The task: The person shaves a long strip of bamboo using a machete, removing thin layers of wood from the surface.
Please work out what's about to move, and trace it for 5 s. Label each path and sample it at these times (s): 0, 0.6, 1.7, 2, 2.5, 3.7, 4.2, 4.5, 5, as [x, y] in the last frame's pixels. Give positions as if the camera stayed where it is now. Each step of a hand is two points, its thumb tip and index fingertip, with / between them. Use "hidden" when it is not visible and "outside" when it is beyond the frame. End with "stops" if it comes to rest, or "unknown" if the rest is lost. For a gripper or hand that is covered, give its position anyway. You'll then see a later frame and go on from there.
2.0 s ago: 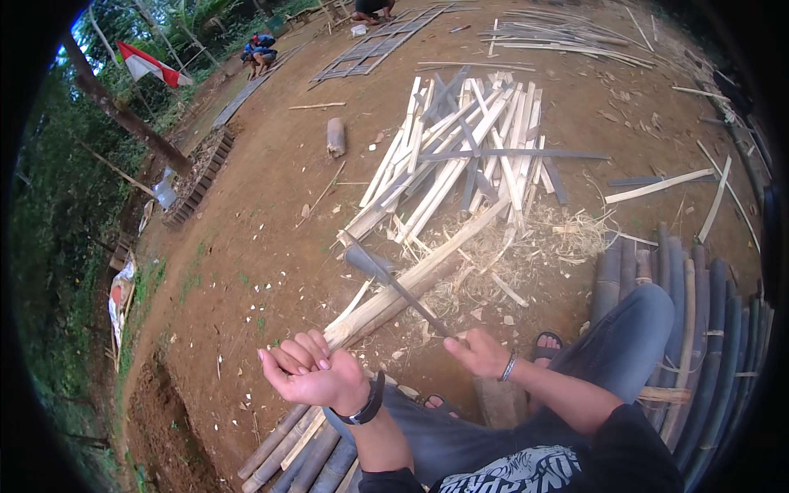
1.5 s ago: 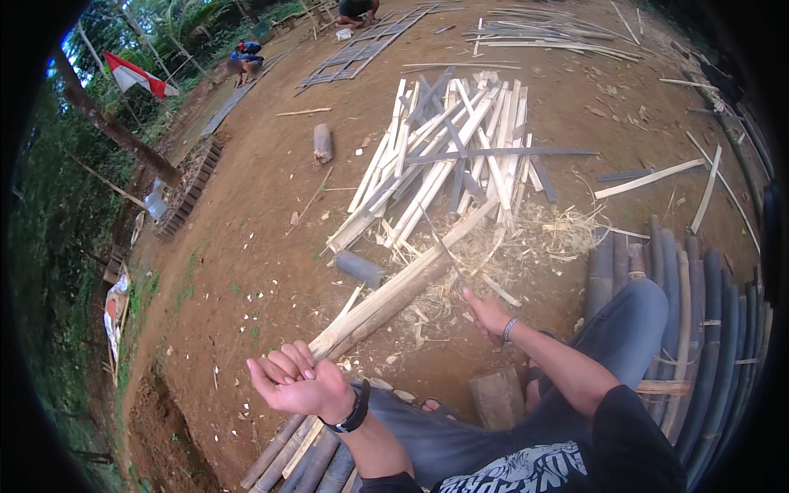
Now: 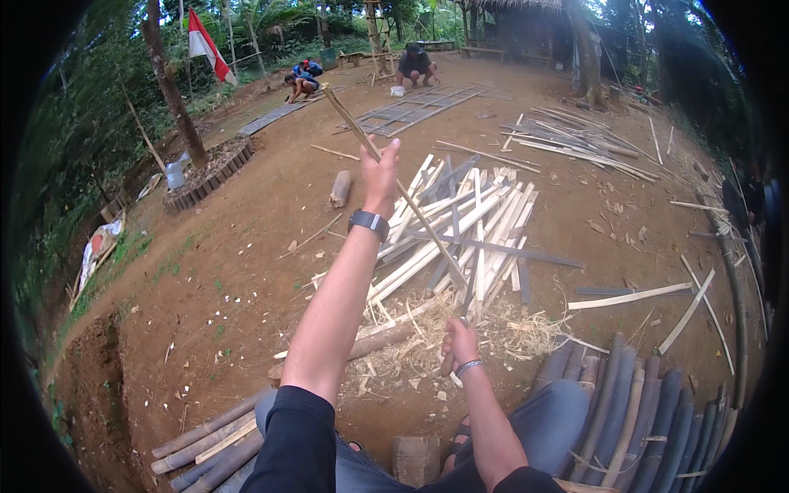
long bamboo strip: [397, 185] [379, 166] [270, 243] [262, 262] [266, 274] [269, 310] [278, 302] [281, 302] [287, 297]
machete: [466, 299] [487, 285] [392, 343] [355, 342] [366, 366] [341, 340] [371, 326] [373, 331] [359, 353]
left hand: [394, 140]/[373, 140] [376, 102]/[377, 120] [227, 169]/[253, 194] [204, 193]/[231, 219] [202, 204]/[230, 233] [262, 286]/[278, 314] [281, 283]/[296, 312] [282, 285]/[297, 315] [292, 284]/[306, 314]
right hand: [450, 317]/[450, 328] [469, 304]/[468, 315] [404, 383]/[401, 410] [370, 380]/[364, 407] [373, 389]/[369, 419] [355, 391]/[345, 421] [382, 378]/[366, 413] [380, 385]/[367, 416] [370, 390]/[366, 423]

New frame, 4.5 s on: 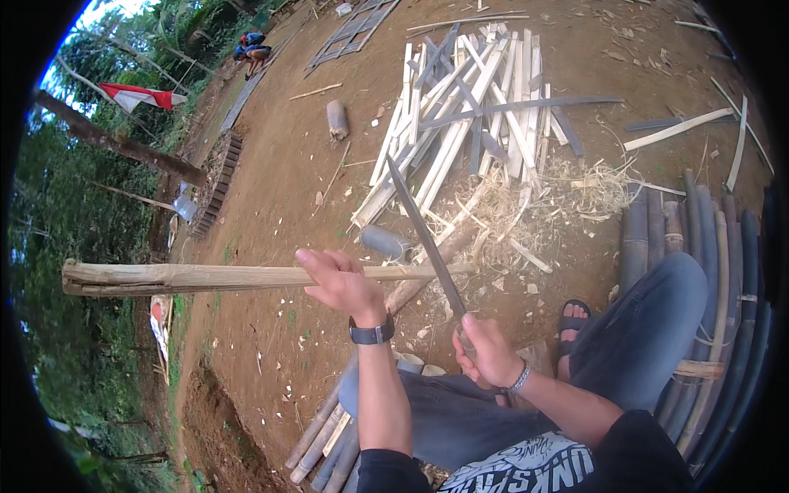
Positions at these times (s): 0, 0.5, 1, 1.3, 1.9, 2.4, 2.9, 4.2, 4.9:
long bamboo strip: [308, 276] [312, 267] [273, 254] [279, 264] [281, 277] [300, 272] [307, 285] [314, 289] [317, 284]
machete: [434, 255] [429, 287] [461, 266] [451, 235] [470, 261] [434, 264] [444, 239] [451, 281] [457, 241]
left hand: [300, 256]/[334, 280] [309, 249]/[344, 274] [166, 206]/[217, 221] [166, 221]/[221, 251] [183, 243]/[229, 270] [272, 250]/[311, 274] [274, 262]/[315, 289] [321, 265]/[349, 286] [319, 256]/[353, 281]
right hand: [466, 319]/[463, 360] [457, 328]/[465, 366] [492, 312]/[504, 324] [484, 313]/[481, 344] [499, 307]/[492, 345] [473, 327]/[482, 350] [477, 325]/[472, 368] [485, 324]/[492, 350] [475, 331]/[470, 371]

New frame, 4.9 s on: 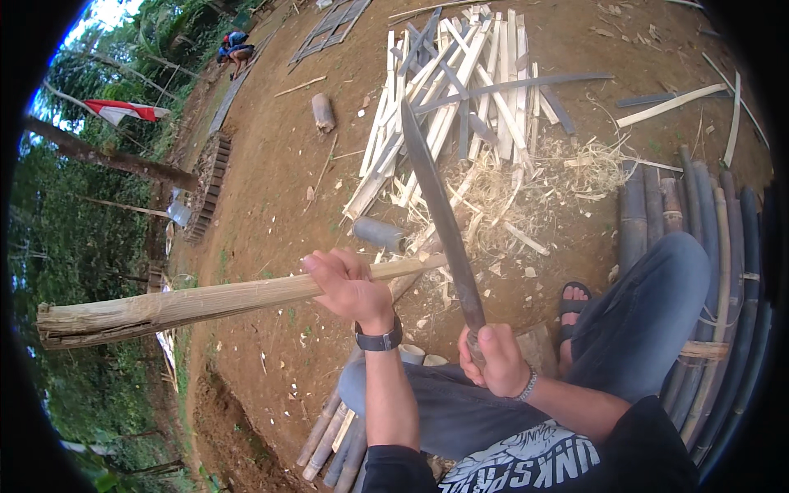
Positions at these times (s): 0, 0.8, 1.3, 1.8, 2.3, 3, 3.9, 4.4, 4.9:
long bamboo strip: [302, 286] [310, 271] [278, 329] [292, 310] [309, 346] [340, 328] [347, 318] [350, 313] [344, 320]
machete: [446, 230] [453, 279] [431, 290] [444, 269] [465, 237] [416, 267] [418, 277] [429, 262] [417, 284]
left hand: [301, 257]/[339, 280] [309, 245]/[348, 272] [145, 341]/[186, 352] [200, 328]/[239, 337] [238, 373]/[277, 379] [251, 373]/[291, 380] [253, 372]/[294, 381] [253, 365]/[295, 375] [254, 365]/[292, 377]
right hand: [470, 323]/[468, 364] [471, 322]/[481, 354] [471, 335]/[491, 329] [498, 305]/[518, 291] [496, 298]/[513, 304] [449, 303]/[469, 328] [450, 317]/[468, 340] [460, 304]/[475, 335] [448, 311]/[467, 336]

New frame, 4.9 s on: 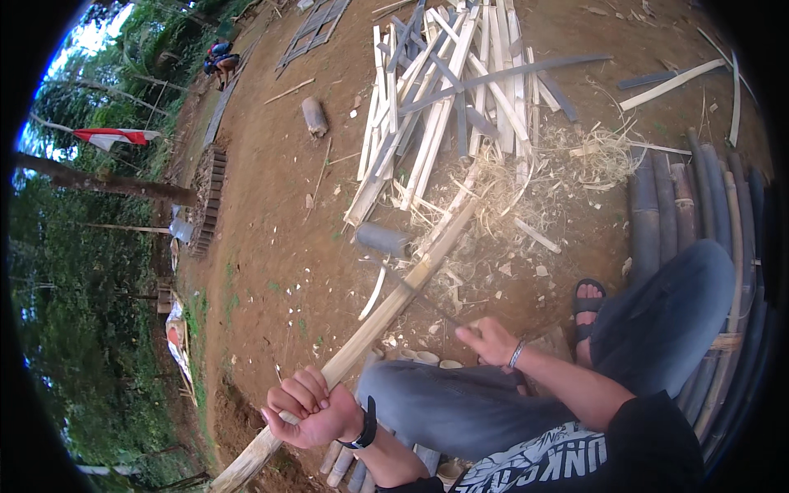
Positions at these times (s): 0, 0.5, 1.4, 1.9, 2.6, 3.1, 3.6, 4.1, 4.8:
machete: [422, 297] [436, 274] [398, 314] [411, 307] [434, 271] [446, 268] [410, 297] [414, 295] [439, 261]
left hand: [262, 410]/[302, 416] [253, 405]/[296, 410] [267, 413]/[303, 417] [287, 424]/[313, 423] [278, 418]/[309, 419] [277, 414]/[308, 417] [270, 411]/[301, 413] [264, 409]/[297, 413] [262, 404]/[293, 409]
right hand: [455, 323]/[477, 346] [465, 303]/[479, 332] [442, 337]/[461, 359] [447, 341]/[462, 352] [461, 315]/[478, 341] [459, 314]/[473, 337] [452, 319]/[474, 341] [449, 323]/[470, 347] [454, 311]/[478, 331]

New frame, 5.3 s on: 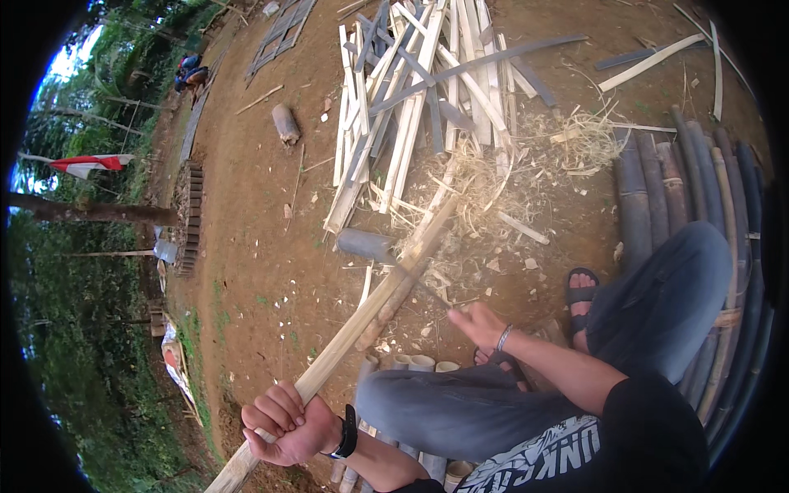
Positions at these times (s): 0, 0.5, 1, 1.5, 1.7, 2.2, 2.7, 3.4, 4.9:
long bamboo strip: [320, 369] [313, 364] [308, 349] [304, 335] [304, 335] [290, 308] [276, 274] [274, 276] [254, 357]
machete: [419, 283] [416, 258] [411, 251] [350, 314] [424, 238] [397, 258] [344, 267] [408, 230] [400, 255]
left hand: [244, 431]/[276, 434] [229, 420]/[263, 426] [219, 414]/[252, 420] [208, 394]/[241, 402] [207, 388]/[238, 397] [182, 350]/[214, 366] [158, 303]/[188, 321] [159, 305]/[188, 323] [250, 333]/[278, 344]
right hand: [448, 312]/[472, 331] [438, 299]/[462, 322] [429, 291]/[453, 317] [413, 327]/[440, 341] [436, 282]/[457, 305] [417, 289]/[439, 313] [400, 301]/[428, 319] [429, 254]/[452, 284] [458, 281]/[484, 301]

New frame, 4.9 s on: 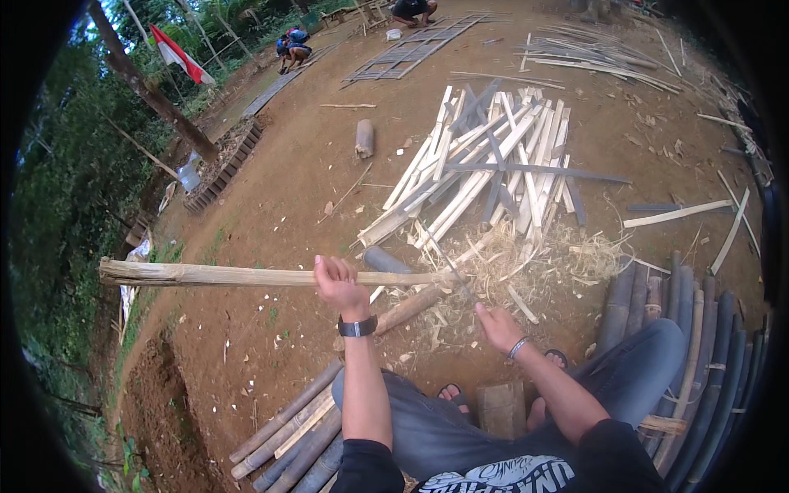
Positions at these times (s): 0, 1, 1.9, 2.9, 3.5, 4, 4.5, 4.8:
long bamboo strip: [302, 279] [328, 262] [330, 259] [311, 265] [323, 256] [311, 268] stops
machete: [450, 265] [428, 268] [444, 276] [490, 277] [489, 283] [496, 309] [499, 295] [506, 288]
left hand: [312, 258]/[330, 279] [324, 240]/[345, 262] [326, 235]/[346, 259] [304, 248]/[319, 269] [312, 238]/[327, 260] [306, 249]/[321, 269] [306, 247]/[322, 267] [306, 245]/[325, 255]
right hand: [476, 306]/[485, 333] [442, 316]/[442, 344] [450, 316]/[451, 345] [468, 316]/[471, 316] [403, 431]/[399, 412] [496, 346]/[511, 347] [493, 322]/[494, 328] [506, 318]/[517, 314]

